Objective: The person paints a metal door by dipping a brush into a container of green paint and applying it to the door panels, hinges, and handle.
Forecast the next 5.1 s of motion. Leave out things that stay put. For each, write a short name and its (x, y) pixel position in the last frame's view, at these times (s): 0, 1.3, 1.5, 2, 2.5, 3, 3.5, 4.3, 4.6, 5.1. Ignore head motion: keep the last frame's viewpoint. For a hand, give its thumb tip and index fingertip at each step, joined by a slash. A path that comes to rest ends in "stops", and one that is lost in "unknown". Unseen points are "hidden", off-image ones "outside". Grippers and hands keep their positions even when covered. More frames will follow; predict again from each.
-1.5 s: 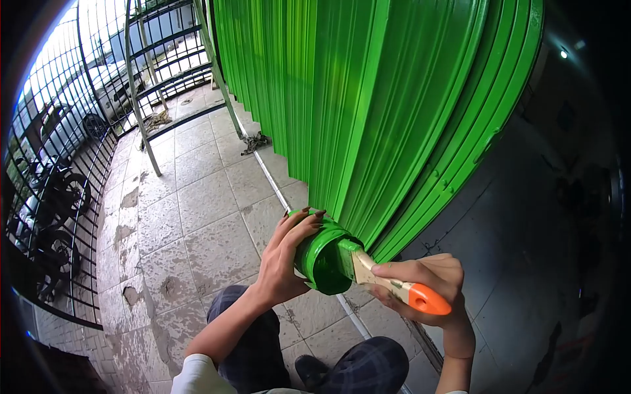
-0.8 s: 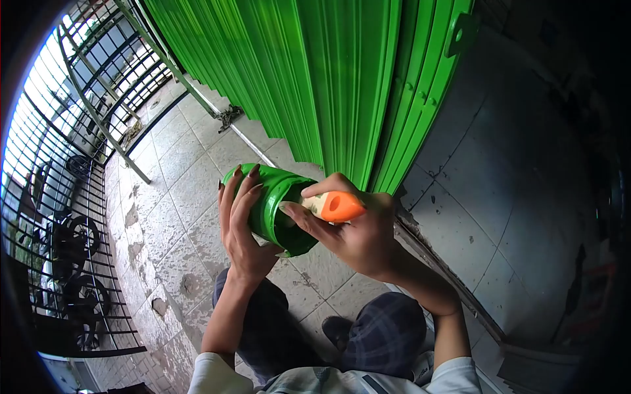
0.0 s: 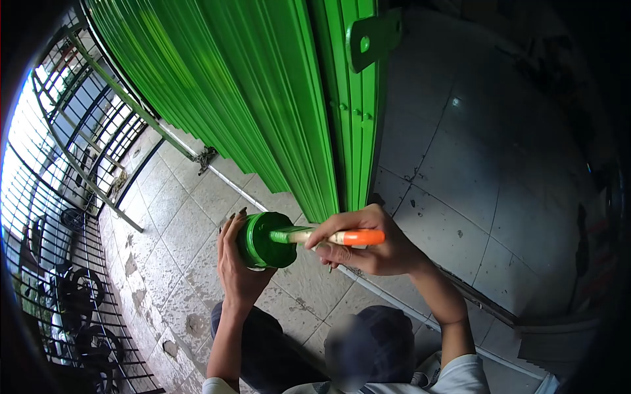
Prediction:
green paint container: (264, 240) (276, 246) (275, 245) (273, 244) (258, 248) (244, 253) (236, 257) stops
paintbrush with orange-tipped handle: (320, 236) (416, 187) (430, 160) (431, 170) (439, 147) (478, 59) (463, 43) (457, 73) (463, 75) (461, 43)
left hand: (279, 255)/(243, 218) (301, 273)/(261, 226) (301, 271)/(262, 226) (297, 269)/(259, 225) (287, 273)/(246, 229) (272, 276)/(234, 236) (267, 282)/(223, 241) stops
right hand: (319, 256)/(306, 244) (428, 191)/(419, 191) (441, 160)/(430, 160) (445, 169)/(436, 172) (456, 150)/(447, 149) (500, 75)/(486, 69) (487, 58)/(475, 52) (481, 88)/(471, 80) (489, 86)/(477, 79) (491, 57)/(479, 48)

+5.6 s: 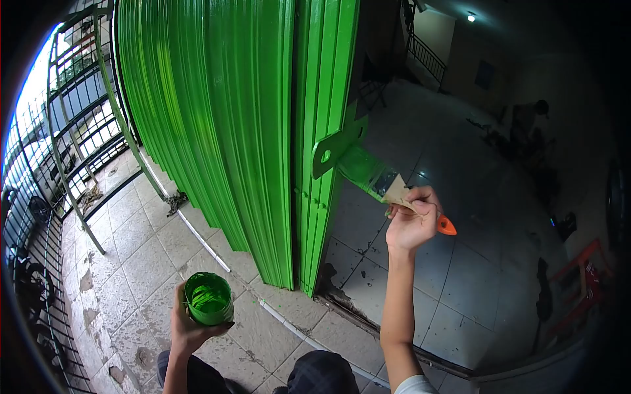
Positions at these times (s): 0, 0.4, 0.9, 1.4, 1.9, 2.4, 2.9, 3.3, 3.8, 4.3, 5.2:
green paint container: (209, 299) (215, 295) (220, 292) (229, 292) (233, 291) (233, 293) (236, 293) (248, 295) (234, 292) (230, 292) (253, 296)
paintbrush with orange-tipped handle: (396, 190) (435, 119) (400, 168) (365, 240) (365, 249) (354, 276) (351, 289) (324, 295) (263, 298) (261, 295) (292, 306)
left hand: (231, 325)/(199, 283) (234, 316)/(207, 278) (238, 315)/(213, 277) (246, 316)/(223, 275) (250, 313)/(227, 276) (249, 314)/(227, 278) (254, 317)/(230, 277) (260, 311)/(233, 271) (246, 301)/(220, 274) (244, 301)/(215, 274) (255, 311)/(241, 274)
right hand: (419, 203)/(409, 197) (463, 136)/(449, 127) (426, 169)/(414, 169) (382, 251)/(376, 246) (380, 259)/(373, 256) (365, 277)/(359, 277) (363, 289)/(358, 286) (344, 289)/(328, 286) (242, 296)/(250, 292) (237, 296)/(242, 287) (301, 309)/(292, 306)

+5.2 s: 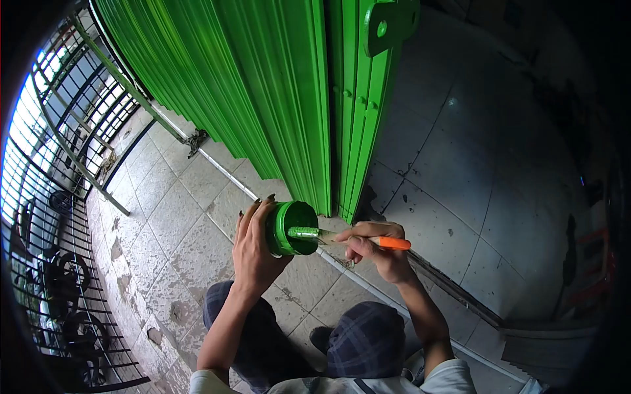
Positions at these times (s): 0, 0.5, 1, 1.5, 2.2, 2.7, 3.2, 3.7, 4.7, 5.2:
green paint container: (288, 229) (292, 232) (294, 230) (284, 234) (281, 233) (270, 240) (251, 252) (238, 278) (233, 275) (226, 280)
paintbrush with orange-tipped handle: (340, 238) (345, 239) (379, 227) (402, 193) (415, 179) (385, 222) (382, 228) (385, 219) (378, 225) (381, 234)
left hand: (291, 247)/(271, 202) (304, 251)/(274, 206) (312, 257)/(280, 207) (305, 262)/(270, 212) (303, 261)/(268, 211) (293, 267)/(256, 217) (277, 284)/(239, 236) (253, 307)/(231, 276) (240, 307)/(220, 277) (237, 319)/(209, 280)
right hand: (352, 241)/(340, 238) (377, 249)/(363, 239) (409, 242)/(402, 237) (420, 206)/(413, 202) (434, 195)/(426, 191) (396, 231)/(391, 231) (393, 236)/(390, 233) (398, 230)/(394, 227) (388, 231)/(384, 229) (390, 242)/(386, 239)

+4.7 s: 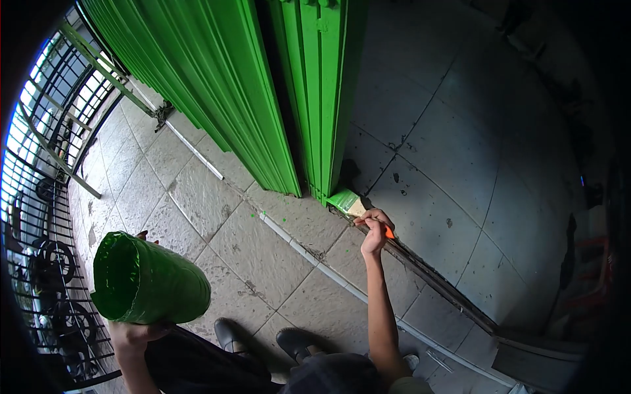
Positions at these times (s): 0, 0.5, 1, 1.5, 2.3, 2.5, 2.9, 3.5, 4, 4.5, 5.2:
green paint container: (151, 282) (151, 284) (151, 285) (151, 281) (151, 278) (152, 269) (158, 244) (186, 218) (180, 219) (176, 223) (151, 233)
paintbrush with orange-tipped handle: (359, 211) (363, 223) (360, 218) (360, 213) (370, 213) (372, 193) (394, 180) (420, 137) outside (483, 38) outside
left hand: (157, 326)/(138, 283) (163, 335)/(135, 283) (151, 327)/(142, 301) (155, 328)/(135, 281) (159, 325)/(139, 276) (167, 313)/(146, 259) (180, 286)/(158, 223) (203, 251)/(182, 192) (196, 252)/(175, 190) (192, 255)/(170, 194) (168, 262)/(147, 207)
right hand: (372, 220)/(367, 217) (374, 232)/(370, 229) (371, 225)/(366, 224) (374, 221)/(368, 219) (383, 220)/(379, 218) (388, 202)/(380, 198) (419, 198)/(410, 192) (454, 168)/(441, 157) unknown

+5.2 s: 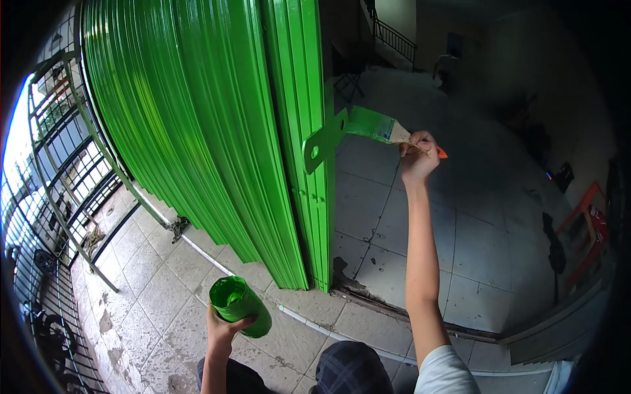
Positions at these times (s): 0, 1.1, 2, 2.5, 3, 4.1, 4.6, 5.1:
green paint container: (240, 306) (240, 306) (235, 307) (239, 304) (235, 307) (244, 307) (200, 243) hidden
paintbrush with orange-tipped handle: (398, 134) (408, 136) (402, 153) (395, 146) (406, 119) (395, 113) (453, 58) hidden
left hand: (254, 319)/(233, 294) (255, 322)/(231, 292) (250, 320)/(227, 293) (253, 319)/(233, 292) (251, 321)/(227, 291) (261, 326)/(237, 291) (224, 272)/(194, 222) unknown
right hand: (422, 142)/(414, 140) (440, 151)/(429, 147) (424, 165)/(417, 162) (423, 158)/(413, 156) (427, 126)/(418, 126) (429, 114)/(417, 112) (502, 68)/(487, 64) unknown

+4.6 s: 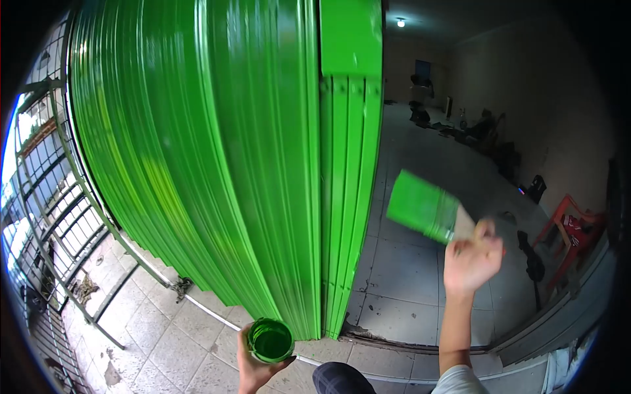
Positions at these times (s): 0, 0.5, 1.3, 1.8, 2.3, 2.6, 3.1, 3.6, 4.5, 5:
green paint container: (269, 341) hidden hidden hidden hidden hidden hidden hidden (493, 254) (429, 385)
paintbrush with orange-tipped handle: (461, 226) hidden hidden hidden hidden hidden hidden hidden (433, 164) (418, 226)

